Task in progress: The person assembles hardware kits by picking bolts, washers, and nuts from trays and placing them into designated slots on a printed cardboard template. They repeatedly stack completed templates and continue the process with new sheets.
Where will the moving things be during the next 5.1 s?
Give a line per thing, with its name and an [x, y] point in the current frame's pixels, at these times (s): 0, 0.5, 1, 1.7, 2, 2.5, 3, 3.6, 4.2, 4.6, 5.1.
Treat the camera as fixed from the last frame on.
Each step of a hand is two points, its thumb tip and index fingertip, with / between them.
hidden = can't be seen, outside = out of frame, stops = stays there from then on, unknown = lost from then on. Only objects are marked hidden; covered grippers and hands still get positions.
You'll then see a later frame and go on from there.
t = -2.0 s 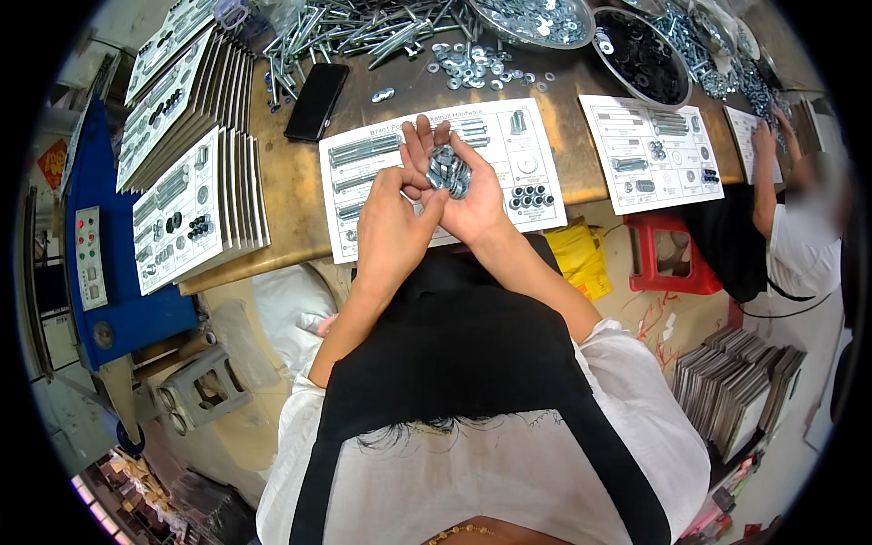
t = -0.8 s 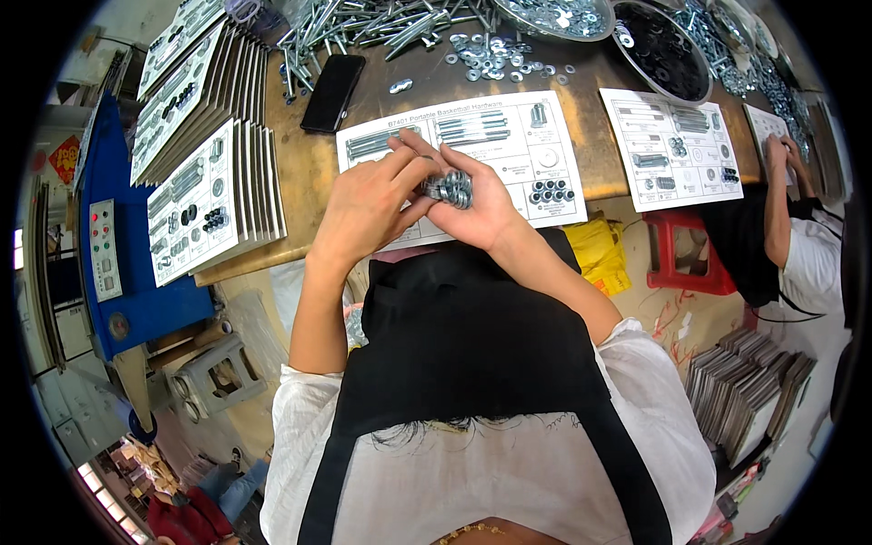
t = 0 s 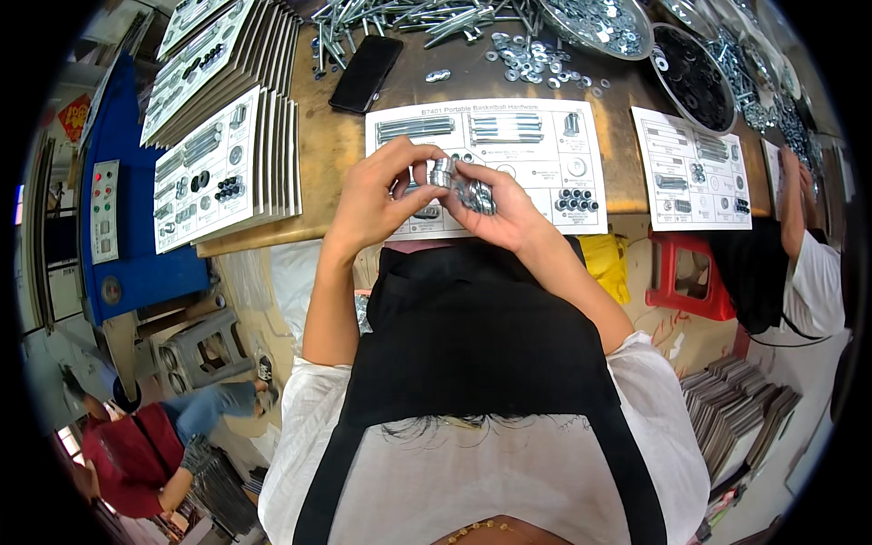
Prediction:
handful of silver washers: [462, 187] [468, 268] [499, 241] [496, 233] [483, 260] [473, 285] [489, 239] [488, 238] [462, 287] [483, 249] [482, 243]
left hand: [438, 192]/[440, 160] [451, 288]/[476, 262] [466, 252]/[467, 230] [466, 237]/[468, 217] [451, 223]/[449, 193] [487, 210]/[492, 192] [465, 252]/[463, 227] [466, 246]/[470, 218] [475, 213]/[476, 195] [453, 229]/[453, 202] [470, 251]/[466, 226]
right hand: [461, 158]/[437, 161] [472, 287]/[468, 279] [481, 262]/[474, 240] [474, 253]/[467, 224] [466, 288]/[456, 264] [466, 312]/[455, 290] [467, 260]/[463, 231] [468, 257]/[458, 233] [453, 315]/[448, 299] [464, 279]/[458, 257] [460, 266]/[457, 236]

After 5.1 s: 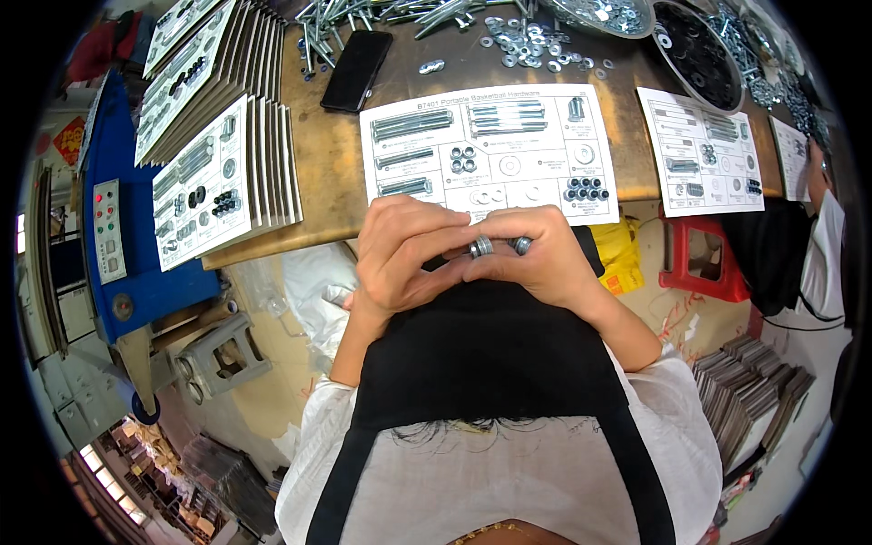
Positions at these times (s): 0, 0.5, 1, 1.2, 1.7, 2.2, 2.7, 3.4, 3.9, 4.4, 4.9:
handful of silver washers: [488, 247] [485, 262] [471, 289] [474, 275] [499, 241] [522, 211] [527, 223] [516, 214] [499, 218] [467, 186] [540, 188]
left hand: [476, 255]/[469, 232] [446, 238]/[439, 204] [466, 208]/[468, 189] [462, 208]/[465, 190] [462, 263]/[453, 231] [503, 237]/[509, 210] [518, 232]/[530, 208] [506, 216]/[517, 193] [474, 222]/[480, 190] [463, 202]/[467, 168] [448, 205]/[449, 178]
right hand: [467, 271]/[461, 239] [458, 297]/[451, 276] [457, 325]/[452, 307] [458, 313]/[452, 288] [491, 228]/[460, 231] [524, 157]/[472, 144] [522, 162]/[475, 150] [518, 162]/[480, 160] [498, 170]/[461, 181] [479, 194]/[466, 194] [497, 178]/[485, 184]

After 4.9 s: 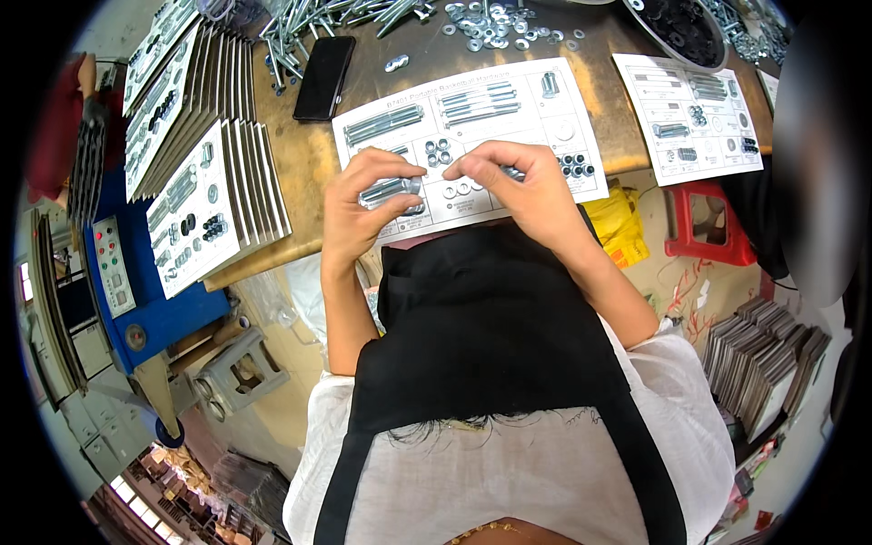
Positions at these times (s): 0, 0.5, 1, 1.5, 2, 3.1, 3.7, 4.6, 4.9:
handful of silver washers: [511, 173] [550, 155] [575, 144] hidden hidden hidden hidden hidden hidden
handful of black washers: hidden hidden hidden hidden hidden [615, 31] [483, 122] [433, 139] [470, 239]
left hand: [423, 202]/[419, 175] [434, 203]/[435, 186] [390, 192]/[386, 185] [388, 196]/[390, 189] [372, 212]/[371, 207] [387, 196]/[388, 184] [482, 145]/[457, 119] [447, 156]/[435, 127] [455, 266]/[475, 228]
right hand: [464, 170]/[455, 177] [473, 158]/[460, 175] [569, 112]/[556, 99] outside outside [631, 13]/[627, 8] [486, 98]/[459, 82] [462, 129]/[425, 113] [479, 271]/[468, 254]

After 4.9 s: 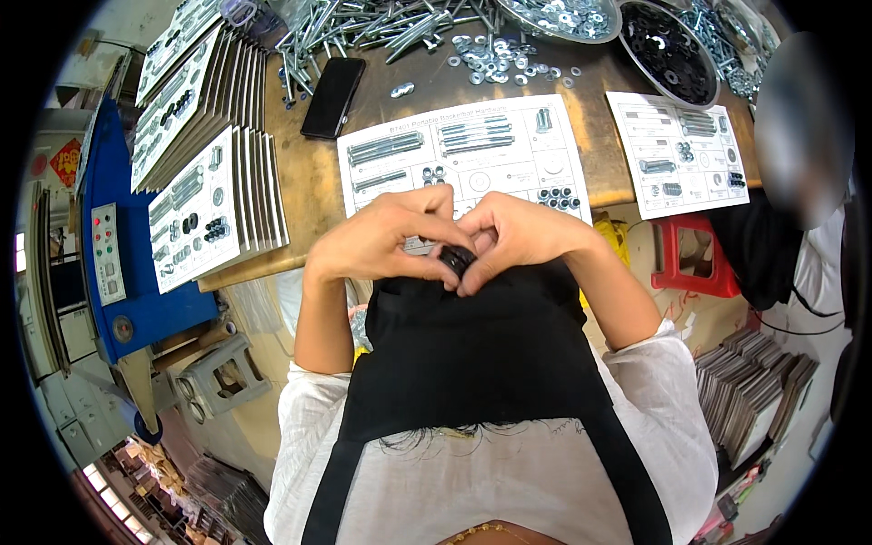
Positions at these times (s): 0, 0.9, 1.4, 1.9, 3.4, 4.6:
printed cardboard hardware template: [465, 173] [465, 173] [465, 173] [465, 173] [465, 173] [441, 177]
handful of black washers: [458, 260] [479, 219] [474, 264] [499, 218] [487, 178] [485, 167]
left hand: [442, 285]/[463, 251] [460, 238]/[461, 197] [482, 185]/[492, 164] [473, 238]/[487, 193] [397, 171]/[393, 151] [338, 256]/[329, 220]
right hand: [464, 290]/[455, 274] [476, 242]/[455, 215] [469, 291]/[448, 268] [484, 243]/[468, 212] [578, 147]/[566, 153] [584, 108]/[571, 115]

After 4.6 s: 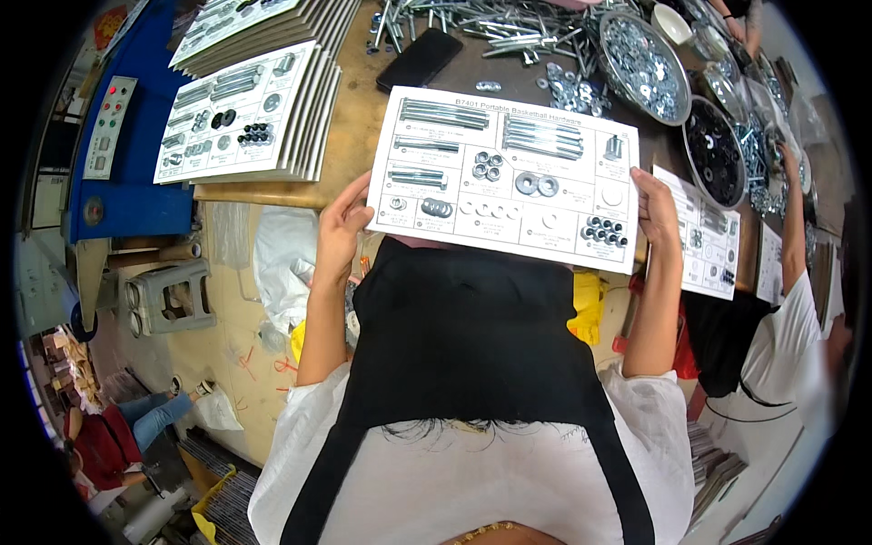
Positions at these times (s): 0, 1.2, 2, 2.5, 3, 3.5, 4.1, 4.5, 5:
printed cardboard hardware template: [504, 177] [227, 113] [246, 119] stops
printed cardboard hardware template: [703, 238] [703, 238] [703, 238] [678, 231] [666, 225] [605, 208] [528, 185] [521, 170] [521, 170]
handful of black washers: [537, 185] [221, 117] [234, 124] stops
left hand: [372, 211]/[375, 174] [146, 168]/[150, 149] [133, 187]/[129, 174] [582, 228]/[598, 225] [614, 250]/[625, 231] [474, 218]/[480, 205] [375, 192]/[384, 187] [372, 181]/[380, 175] [369, 181]/[377, 176]
right hand: [634, 171]/[619, 172] [294, 67]/[295, 73] [572, 112]/[560, 100] [737, 268]/[741, 261] [724, 267]/[721, 257] [669, 257]/[668, 239] [626, 227]/[622, 213] [697, 149]/[699, 145] [708, 156]/[710, 158]

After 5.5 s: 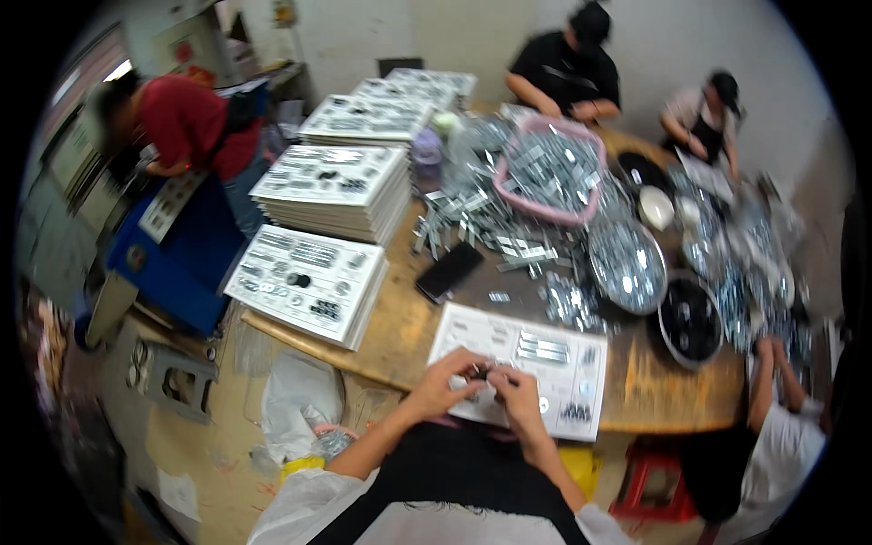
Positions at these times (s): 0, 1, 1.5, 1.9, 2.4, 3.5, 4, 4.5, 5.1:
handful of black washers: [480, 372] [452, 362] [430, 361] [423, 395] [457, 405] hidden [532, 407] [514, 407] [503, 405]
left hand: [482, 386]/[489, 359] [447, 374]/[437, 353] [419, 366]/[414, 342] [401, 412]/[419, 377] [402, 395]/[415, 369] unknown
right hand: [489, 375]/[484, 376] [460, 345]/[444, 340] [439, 345]/[423, 338] [442, 401]/[435, 384] [455, 418]/[445, 400] [518, 423]/[507, 406] [527, 417]/[515, 395] [504, 420]/[507, 392] [497, 416]/[490, 394]

